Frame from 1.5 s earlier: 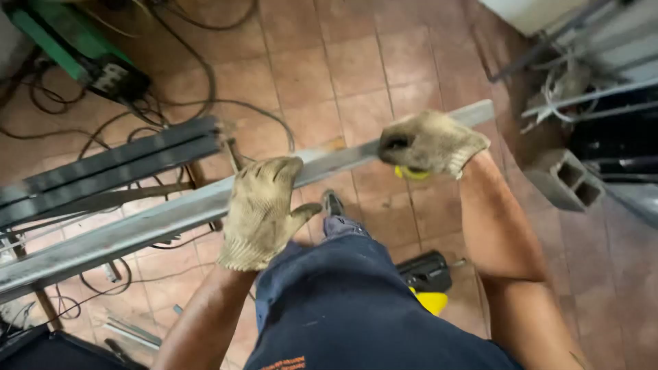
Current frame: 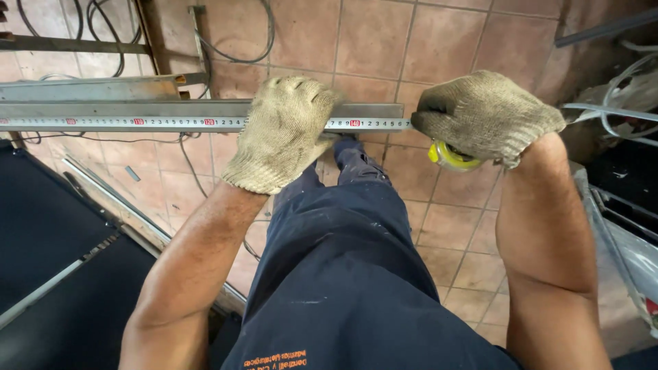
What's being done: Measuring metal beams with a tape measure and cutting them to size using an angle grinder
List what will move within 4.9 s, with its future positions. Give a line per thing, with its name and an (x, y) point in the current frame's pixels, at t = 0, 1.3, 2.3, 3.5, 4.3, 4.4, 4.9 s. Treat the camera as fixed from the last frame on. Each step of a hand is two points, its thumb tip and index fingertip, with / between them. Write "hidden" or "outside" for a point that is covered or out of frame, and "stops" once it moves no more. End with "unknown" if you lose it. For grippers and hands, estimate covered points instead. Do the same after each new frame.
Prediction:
yellow tape measure: (455, 154) (299, 233) outside outside outside outside outside
long gray square metal beam: (200, 111) (103, 127) (103, 127) outside outside stops
long gray square metal beam: hidden hidden hidden outside outside outside (21, 67)
left hand: (331, 140)/(326, 97) outside outside outside outside outside outside
right hand: (418, 116)/(437, 132) (267, 218)/(271, 211) outside outside outside outside outside

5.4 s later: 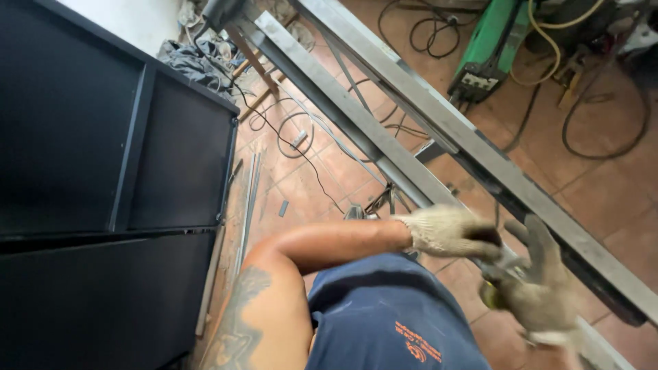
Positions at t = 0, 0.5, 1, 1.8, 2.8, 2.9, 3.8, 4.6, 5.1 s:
yellow tape measure: (495, 292) (439, 232) (399, 209) (375, 172) outside outside outside outside outside
left hand: (497, 253)/(495, 245) (435, 210)/(445, 199) (310, 81)/(314, 88) (298, 51)/(298, 66) outside outside outside outside outside
right hand: (479, 259)/(513, 221) (421, 244)/(425, 190) (401, 188)/(400, 208) (382, 149)/(384, 163) outside outside outside outside outside

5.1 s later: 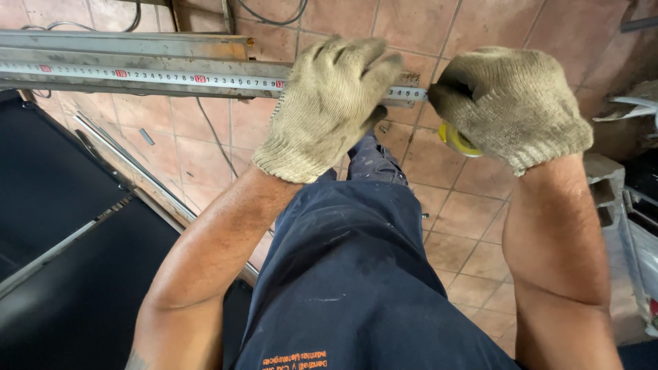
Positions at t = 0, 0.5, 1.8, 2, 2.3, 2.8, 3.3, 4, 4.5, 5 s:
yellow tape measure: (461, 139) (464, 141) (73, 217) (64, 208) outside outside outside outside stops
left hand: (374, 98)/(392, 65) (382, 98)/(376, 113) outside outside outside outside outside outside outside outside
right hand: (439, 91)/(459, 98) (438, 91)/(461, 102) (42, 196)/(61, 198) (39, 190)/(56, 193) outside outside outside outside outside outside

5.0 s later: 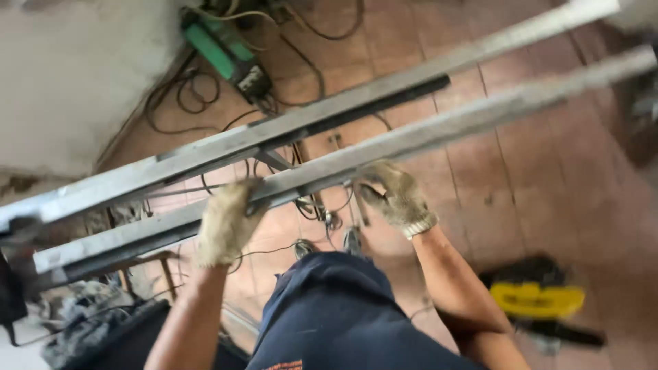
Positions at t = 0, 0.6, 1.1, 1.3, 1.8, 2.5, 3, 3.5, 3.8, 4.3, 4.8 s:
yellow tape measure: outside outside outside outside outside outside outside (115, 312) (185, 294) (126, 265) (142, 256)
long gray square metal beam: (324, 110) (307, 141) (338, 158) (332, 158) (322, 153) (346, 162) stops
left hand: (263, 205)/(257, 179) (215, 190)/(201, 179) (243, 214)/(229, 193) (243, 203)/(233, 188) (233, 209)/(239, 186) outside outside (97, 310)/(102, 302) (95, 300)/(101, 302) (10, 284)/(22, 277) (23, 271)/(27, 274)
right hand: (360, 184)/(362, 173) (367, 145)/(362, 111) (395, 147)/(396, 133) (392, 155)/(393, 135) (399, 156)/(392, 131) (110, 313)/(94, 298) (45, 341)/(19, 283) (133, 322)/(87, 282) (188, 277)/(196, 275) (149, 243)/(166, 242) (168, 228)/(185, 225)

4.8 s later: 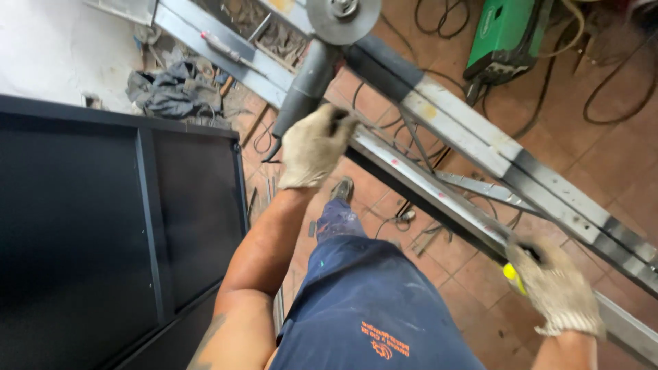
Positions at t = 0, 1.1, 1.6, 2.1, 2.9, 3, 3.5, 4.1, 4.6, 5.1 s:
yellow tape measure: (515, 276) outside outside outside outside outside outside outside outside outside
left hand: (354, 117)/(344, 116) outside outside outside outside outside outside outside outside outside
right hand: (514, 249)/(511, 249) outside outside outside outside outside outside outside outside outside

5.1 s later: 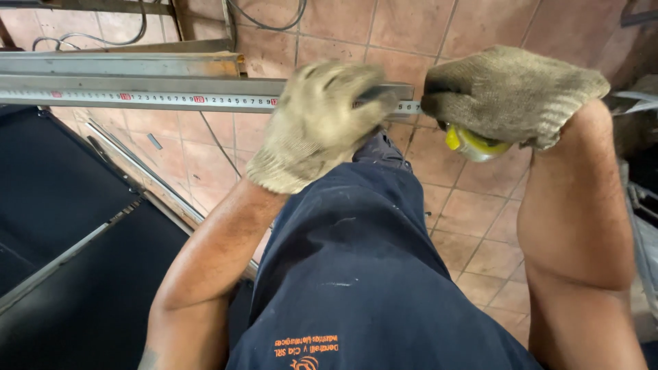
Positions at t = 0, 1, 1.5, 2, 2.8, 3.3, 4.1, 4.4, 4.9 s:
yellow tape measure: (476, 142) (116, 254) outside outside outside outside hidden hidden hidden
long gray square metal beam: (206, 87) (206, 87) (206, 87) (206, 87) (206, 87) (206, 87) (206, 87) (34, 45) (42, 54)
angle grinder: hidden hidden hidden hidden outside outside (204, 298) (283, 281) (373, 218)
left hand: (375, 91)/(384, 97) outside outside outside outside outside (77, 243)/(69, 231) (171, 109)/(141, 75) (174, 80)/(168, 32)
right hand: (451, 110)/(442, 119) (90, 235)/(98, 221) outside outside outside outside (193, 282)/(202, 285) (281, 272)/(299, 274) (359, 225)/(376, 213)

